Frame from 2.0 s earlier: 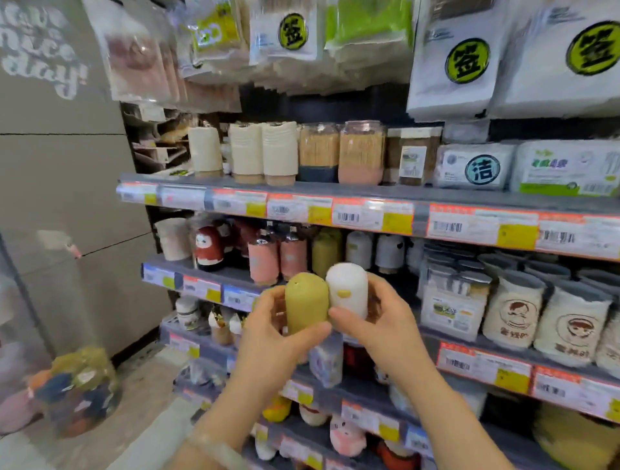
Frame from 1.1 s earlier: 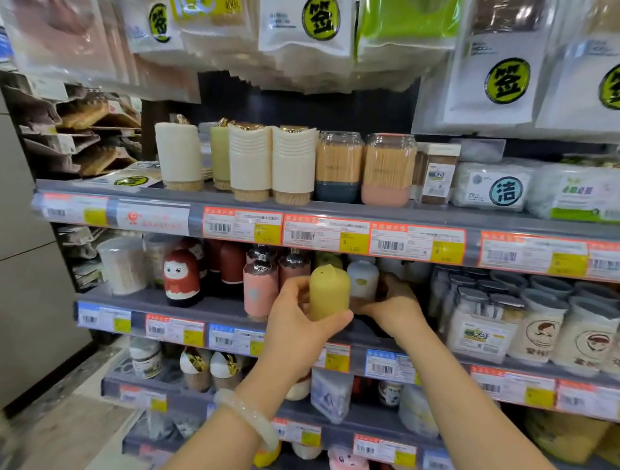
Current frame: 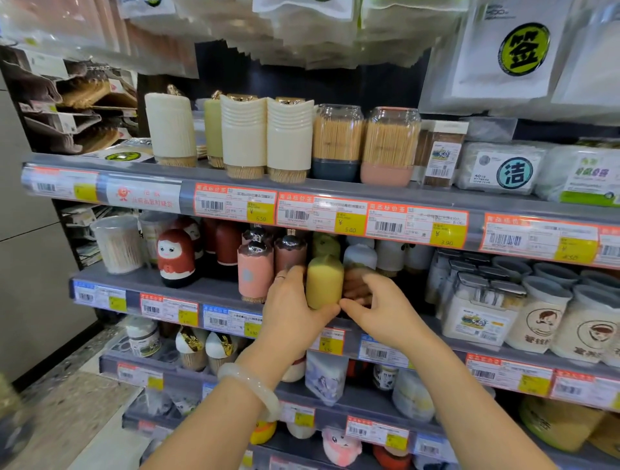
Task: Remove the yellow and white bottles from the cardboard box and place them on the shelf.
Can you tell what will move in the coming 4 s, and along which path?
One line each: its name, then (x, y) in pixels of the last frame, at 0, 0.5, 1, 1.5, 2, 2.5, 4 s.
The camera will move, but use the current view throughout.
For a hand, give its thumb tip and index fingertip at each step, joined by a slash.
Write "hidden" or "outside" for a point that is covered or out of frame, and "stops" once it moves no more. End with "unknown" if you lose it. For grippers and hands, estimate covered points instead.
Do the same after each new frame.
left hand: (339, 299)/(311, 275) (332, 298)/(314, 275) (325, 296)/(313, 275) (331, 299)/(313, 267) (325, 295)/(312, 270) (313, 292)/(305, 268) (328, 335)/(326, 302)
right hand: (339, 299)/(336, 281) (328, 296)/(335, 284) (326, 298)/(334, 286) (334, 299)/(335, 284) (330, 299)/(332, 282) (331, 302)/(330, 281) (350, 324)/(349, 304)

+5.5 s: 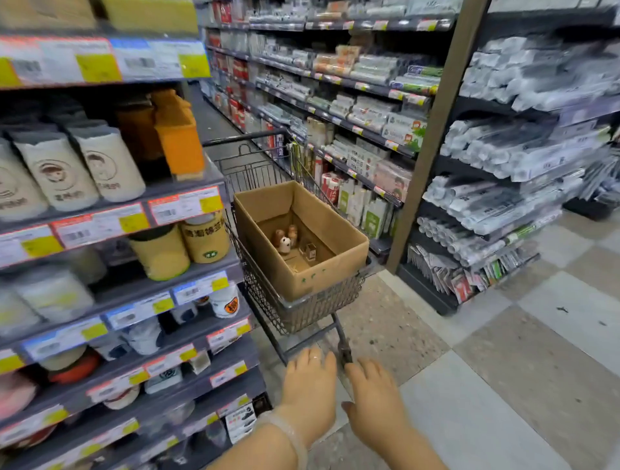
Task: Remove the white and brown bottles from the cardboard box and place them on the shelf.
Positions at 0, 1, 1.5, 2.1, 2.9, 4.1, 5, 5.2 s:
white panda toothpick bottle: (284, 245) (284, 245) (284, 245) (285, 243) (272, 241) (281, 219) outside outside
brown bear toothpick bottle: (293, 239) (293, 239) (293, 239) (291, 238) (288, 234) (311, 186) outside outside
left hand: (328, 386)/(329, 341) (310, 243)/(304, 223) (290, 233)/(287, 226) (291, 249)/(278, 245) (283, 241)/(270, 242) (305, 221)/(268, 219) outside outside
right hand: (337, 403)/(347, 364) (323, 244)/(314, 229) (304, 233)/(299, 225) (291, 237)/(292, 231) (281, 236)/(288, 232) (329, 196)/(285, 197) outside outside

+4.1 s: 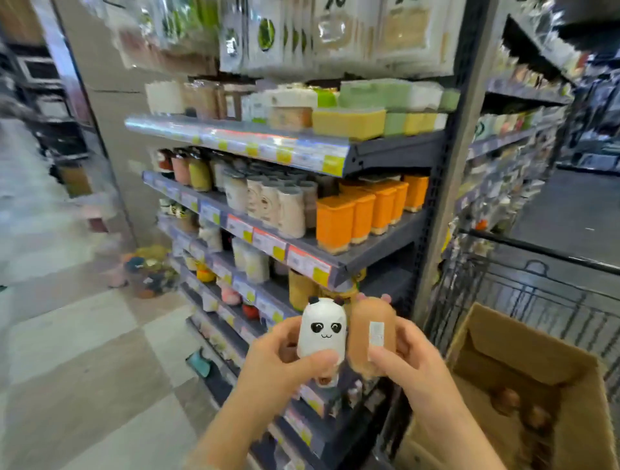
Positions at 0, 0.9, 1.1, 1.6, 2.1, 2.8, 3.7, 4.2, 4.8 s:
white panda toothpick bottle: (323, 334) (151, 218) (156, 210) (174, 179) (189, 180) (188, 176) (190, 175) (189, 175) (234, 182)
brown bear toothpick bottle: (372, 335) (187, 217) (184, 206) (187, 181) (218, 177) (226, 184) (246, 182) (235, 172) (235, 172)
left hand: (337, 362)/(322, 324) (160, 233)/(159, 216) (168, 225)/(159, 207) (179, 189)/(179, 175) (188, 188)/(197, 177) (186, 185)/(196, 175) (189, 181)/(200, 170) (188, 182)/(199, 171) (233, 189)/(240, 182)
right hand: (363, 363)/(366, 324) (178, 226)/(190, 208) (174, 213)/(188, 199) (182, 188)/(194, 179) (214, 179)/(228, 180) (217, 191)/(240, 182) (239, 191)/(259, 181) (231, 188)/(246, 181) (226, 226)/(230, 215)

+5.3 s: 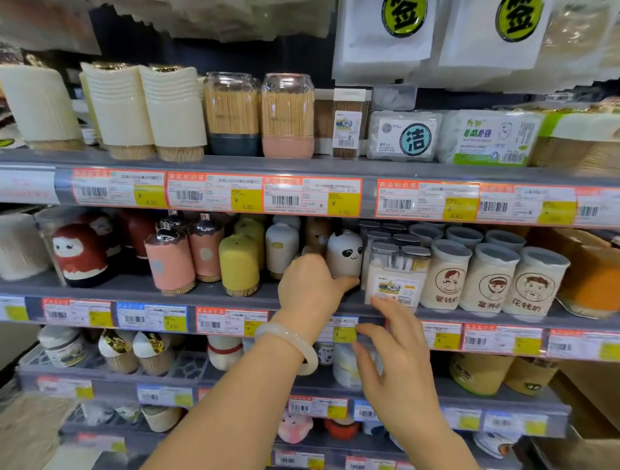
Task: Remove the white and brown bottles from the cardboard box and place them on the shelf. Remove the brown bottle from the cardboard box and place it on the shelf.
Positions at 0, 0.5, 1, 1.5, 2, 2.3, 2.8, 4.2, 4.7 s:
left hand: (357, 272)/(321, 264) (351, 272)/(314, 258) (331, 278)/(317, 264) outside/(325, 419) outside outside outside (513, 356)/(500, 347) (495, 351)/(473, 338)
right hand: (354, 343)/(356, 332) (355, 344)/(354, 337) (357, 343)/(356, 338) outside/(345, 433) outside outside outside (527, 360)/(519, 350) (504, 344)/(512, 340)

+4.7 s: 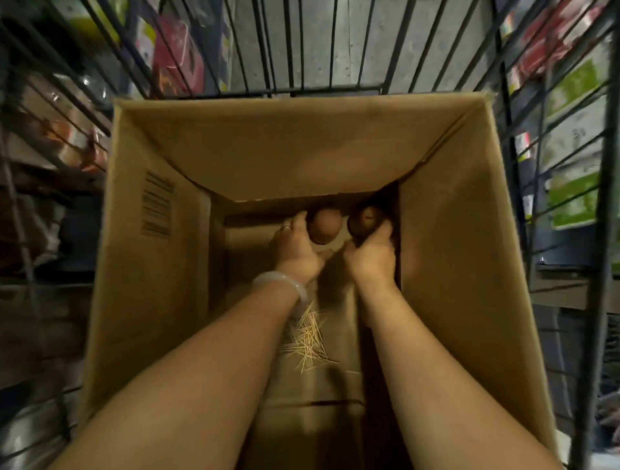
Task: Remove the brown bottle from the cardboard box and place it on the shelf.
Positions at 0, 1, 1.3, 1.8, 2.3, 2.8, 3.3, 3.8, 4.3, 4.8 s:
brown bear toothpick bottle: (325, 225) (267, 253) (256, 299) hidden hidden hidden hidden hidden hidden hidden
brown bear toothpick bottle: (365, 222) (332, 239) (330, 284) hidden hidden hidden hidden hidden hidden hidden
left hand: (328, 249)/(301, 211) (294, 259)/(263, 245) (291, 299)/(254, 279) unknown
right hand: (350, 240)/(382, 219) (307, 249)/(333, 230) (299, 295)/(342, 272) unknown

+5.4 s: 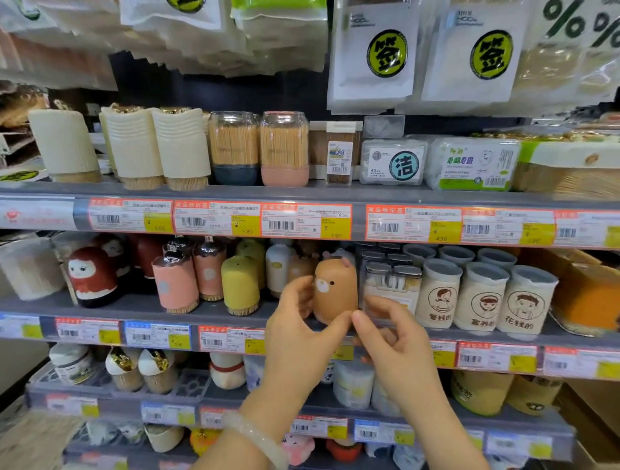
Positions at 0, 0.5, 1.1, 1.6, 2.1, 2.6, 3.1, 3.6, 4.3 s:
brown bear toothpick bottle: (301, 272) (301, 272) (309, 276) (305, 285) (297, 289) (299, 290) (298, 288) (294, 289) (293, 290)
left hand: (352, 309)/(323, 278) (365, 310)/(338, 307) (318, 279)/(301, 246) (313, 280)/(313, 244) (303, 282)/(302, 248) (305, 284)/(305, 247) (304, 289)/(295, 244) (305, 282)/(303, 249) (295, 288)/(286, 243)
right hand: (356, 315)/(357, 294) (364, 329)/(362, 317) (342, 305)/(358, 272) (327, 306)/(337, 254) (331, 304)/(328, 257) (334, 307)/(339, 256) (339, 293)/(351, 246) (328, 274)/(331, 253) (355, 285)/(367, 254)

